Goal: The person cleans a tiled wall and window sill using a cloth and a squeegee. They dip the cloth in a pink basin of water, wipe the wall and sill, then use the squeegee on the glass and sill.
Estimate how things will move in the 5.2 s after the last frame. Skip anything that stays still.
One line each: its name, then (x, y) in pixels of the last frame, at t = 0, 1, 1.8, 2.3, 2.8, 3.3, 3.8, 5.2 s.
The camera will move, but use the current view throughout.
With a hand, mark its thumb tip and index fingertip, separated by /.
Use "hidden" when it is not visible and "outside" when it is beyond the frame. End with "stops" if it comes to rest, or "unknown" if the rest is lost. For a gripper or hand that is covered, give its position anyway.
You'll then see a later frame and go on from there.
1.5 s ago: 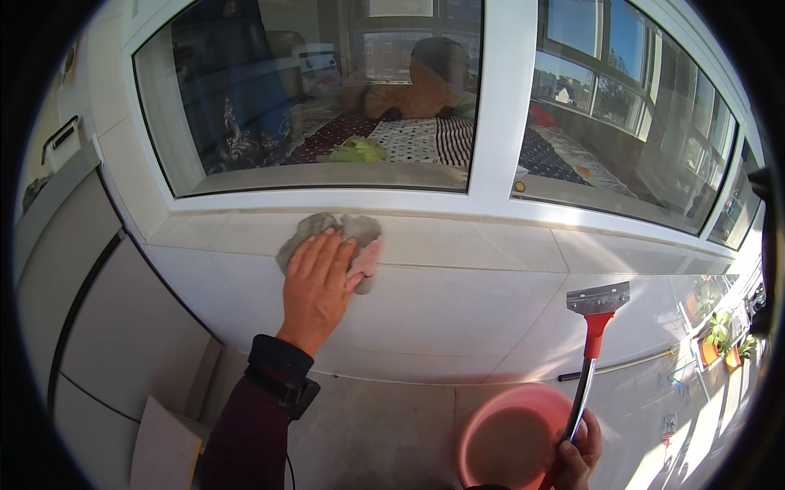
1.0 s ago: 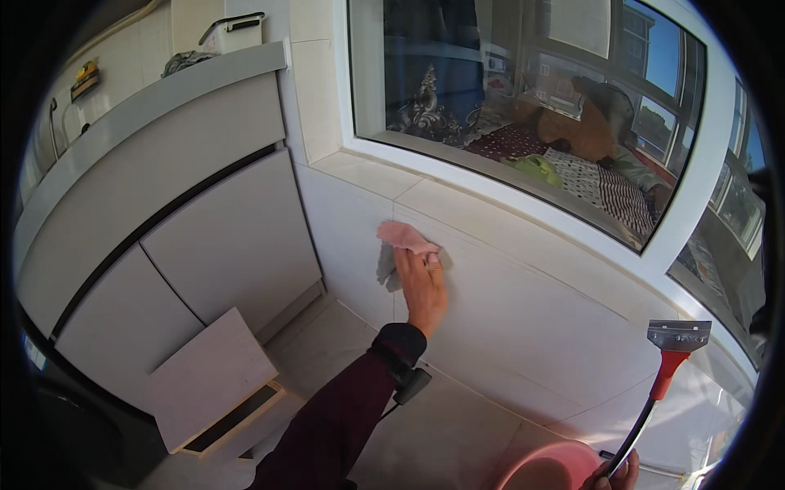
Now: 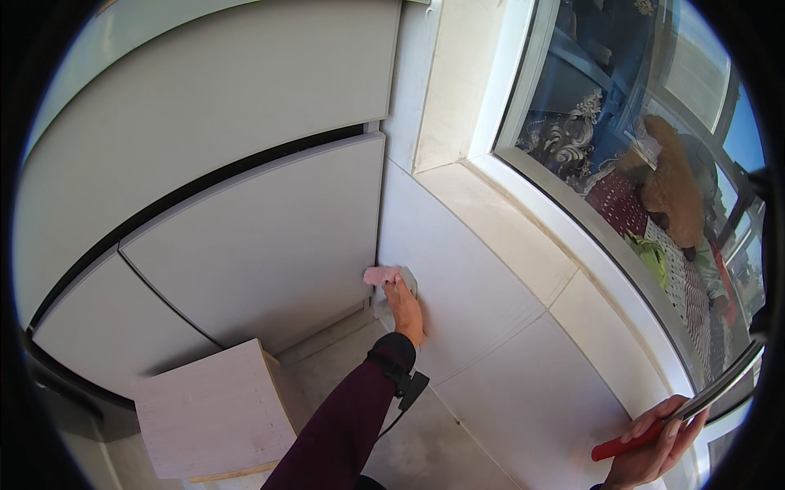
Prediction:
pink and grey cleaning cloth: (388, 278) (392, 245) (384, 302) (410, 353) (455, 383) (488, 411) (492, 422) outside
red-handled metal squeegee scraper: (724, 382) (719, 338) (705, 363) (708, 363) (708, 347) (644, 472) hidden hidden
left hand: (393, 277)/(395, 271) (402, 242)/(407, 236) (385, 302)/(392, 296) (399, 346)/(422, 355) (454, 378)/(464, 377) (484, 401)/(485, 400) (488, 399)/(496, 404) (586, 472)/(597, 476)
right hand: (679, 425)/(710, 378) (677, 392)/(670, 368) (681, 387)/(666, 373) (676, 399)/(674, 367) (665, 398)/(665, 363) outside unknown

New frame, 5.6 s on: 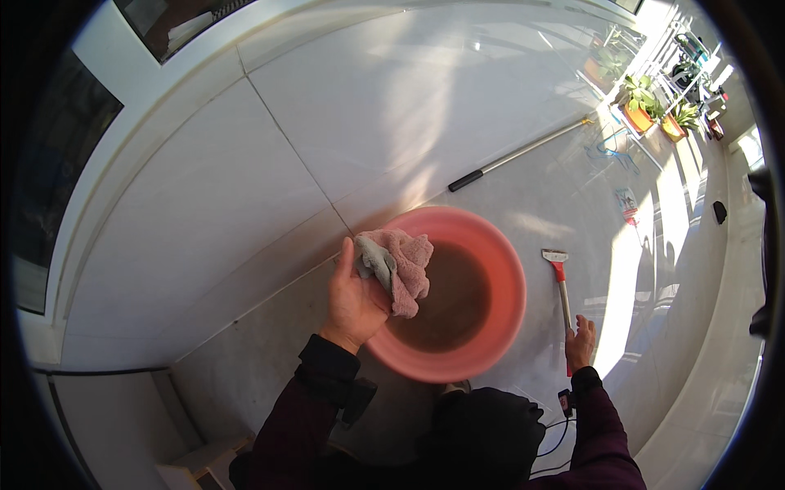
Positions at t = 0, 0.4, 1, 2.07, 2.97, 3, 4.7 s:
pink and grey cleaning cloth: (395, 267) (436, 305) (432, 323) (447, 296) (457, 290) (459, 290) (455, 275)
left hand: (350, 248)/(386, 239) (403, 297)/(386, 287) (407, 293)/(431, 294) (438, 284)/(444, 291) (440, 298)/(439, 287) (440, 299)/(439, 290) (441, 272)/(442, 264)
right hand: (572, 329)/(579, 315) (489, 294)/(491, 275) (416, 322)/(422, 331) (435, 277)/(449, 280) (449, 277)/(450, 268) (453, 274)/(454, 263) (457, 258)/(433, 271)

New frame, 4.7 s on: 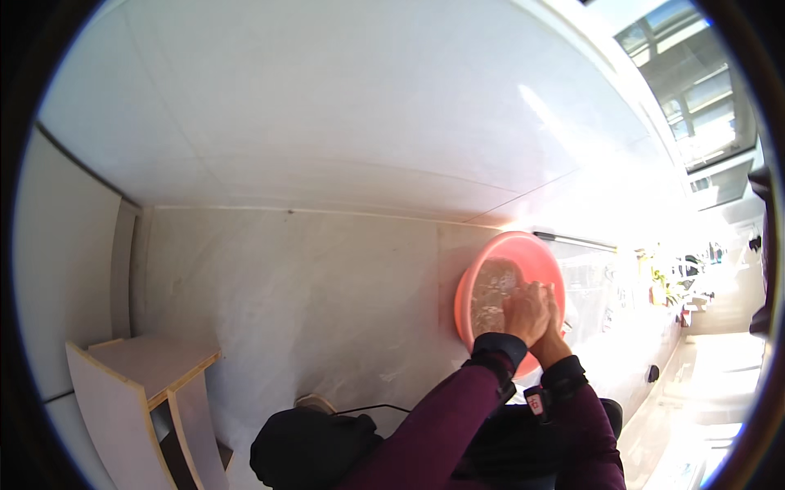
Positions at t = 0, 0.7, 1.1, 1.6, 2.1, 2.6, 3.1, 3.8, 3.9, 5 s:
pink and grey cleaning cloth: (536, 298) (498, 279) (508, 257) (521, 252) (501, 246) (503, 250) (519, 268) (596, 250) (577, 247) (559, 226)
left hand: (549, 291)/(544, 286) (498, 264)/(502, 273) (507, 240)/(515, 253) (534, 256)/(530, 252) (496, 232)/(500, 245) (493, 231)/(496, 247) (519, 243)/(523, 251) (531, 228)/(535, 223) (537, 233)/(539, 228) (578, 234)/(574, 201)
right hand: (549, 287)/(525, 286) (499, 283)/(501, 274) (511, 256)/(511, 248) (540, 243)/(511, 242) (522, 257)/(506, 256) (528, 262)/(509, 265) (520, 268)/(525, 260) (615, 239)/(613, 233) (606, 242)/(606, 234) (518, 396)/(523, 398)

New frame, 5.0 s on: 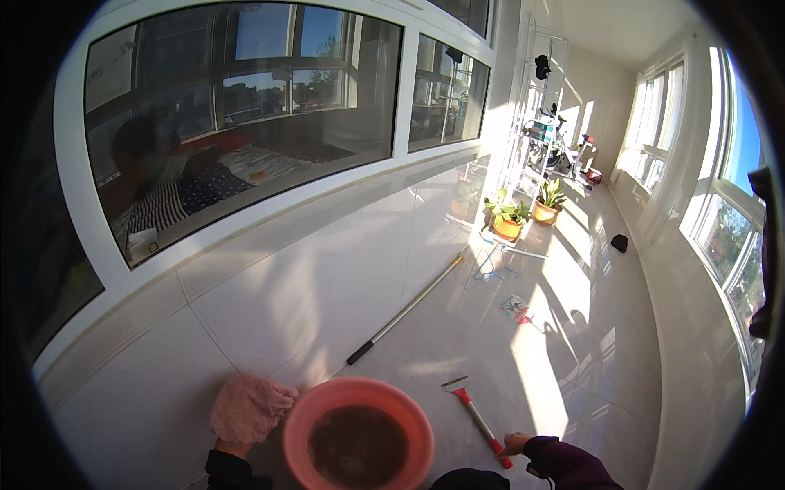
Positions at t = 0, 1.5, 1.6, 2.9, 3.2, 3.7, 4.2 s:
pink and grey cleaning cloth: (251, 408) hidden (609, 208) (635, 141) (642, 138) (620, 107) (579, 95)
red-handled metal squeegee scraper: (480, 423) (662, 427) (686, 394) (709, 248) (703, 246) hidden hidden
left hand: (276, 394)/(254, 374) (509, 254)/(473, 299) (619, 190)/(594, 228) (658, 153)/(650, 155) (658, 150)/(651, 150) (636, 112)/(632, 122) (587, 94)/(592, 113)
right hand: (493, 457)/(506, 448) (690, 467)/(671, 483) unknown

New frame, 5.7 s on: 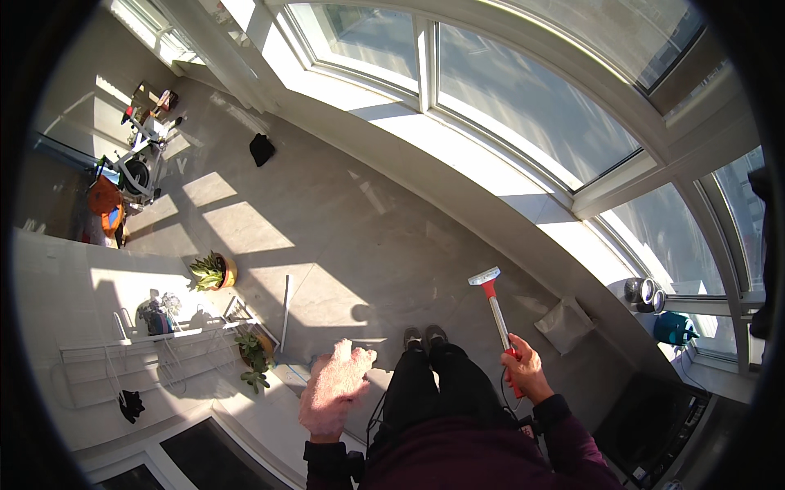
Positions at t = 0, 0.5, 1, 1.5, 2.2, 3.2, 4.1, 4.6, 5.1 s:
pink and grey cleaning cloth: (336, 386) (349, 380) (391, 395) (425, 390) (417, 350) (455, 267) (455, 258) (455, 250) (463, 256)
red-handled metal squeegee scraper: (500, 327) (509, 367) (536, 377) (548, 301) (505, 176) (478, 157) (487, 152) (482, 164) (488, 168)
left hand: (362, 370)/(360, 366) (364, 367)/(366, 363) (412, 376)/(416, 374) (453, 378)/(451, 370) (432, 356)/(424, 341) (469, 254)/(467, 255) (473, 241)/(467, 247) (476, 238)/(469, 237) (481, 255)/(466, 239)
right hand: (504, 359)/(508, 340) (505, 402)/(515, 384) (534, 417)/(542, 396) (561, 339)/(563, 321) (524, 197)/(520, 187) (492, 171)/(489, 164) (510, 165)/(503, 157) (507, 176)/(500, 170) (511, 178)/(504, 172)

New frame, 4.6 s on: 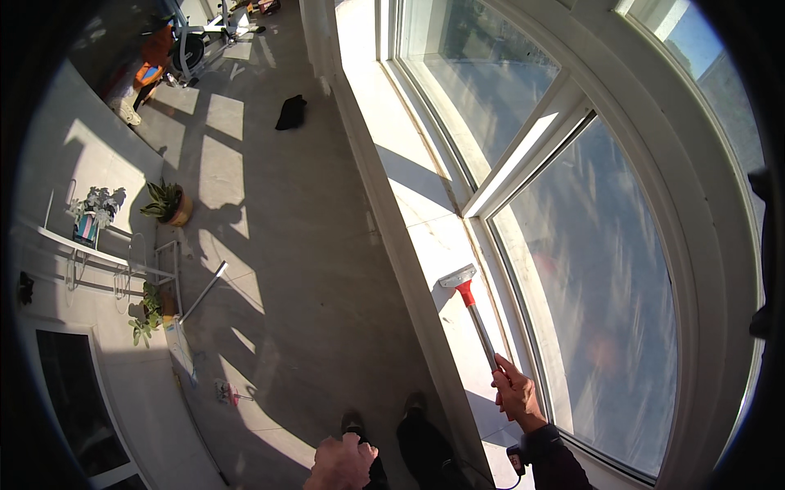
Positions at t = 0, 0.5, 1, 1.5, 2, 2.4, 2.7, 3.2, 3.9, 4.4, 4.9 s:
pink and grey cleaning cloth: (341, 463) (353, 461) (344, 441) outside outside (346, 487) (335, 478) (229, 406) (237, 381) (240, 380) (231, 377)
red-handled metal squeegee scraper: (483, 338) (486, 344) (481, 349) (480, 354) (487, 363) (459, 367) (443, 353) (433, 329) (420, 321) (422, 320) (431, 320)
left hand: (378, 468)/(373, 458) (377, 470)/(374, 447) (379, 463)/(369, 463) (356, 486)/(348, 489) outside/(356, 487) (354, 484)/(364, 468) outside/(372, 461) (249, 420)/(251, 408) (250, 398)/(263, 389) (255, 403)/(268, 387) (248, 396)/(260, 380)
right hand: (498, 379)/(498, 360) (501, 378)/(500, 361) (507, 392)/(506, 375) (482, 399)/(487, 377) (488, 404)/(495, 380) (439, 407)/(459, 381) (410, 376)/(440, 359) (396, 337)/(433, 337) (383, 327)/(417, 331) (385, 325)/(419, 329) (389, 338)/(428, 332)

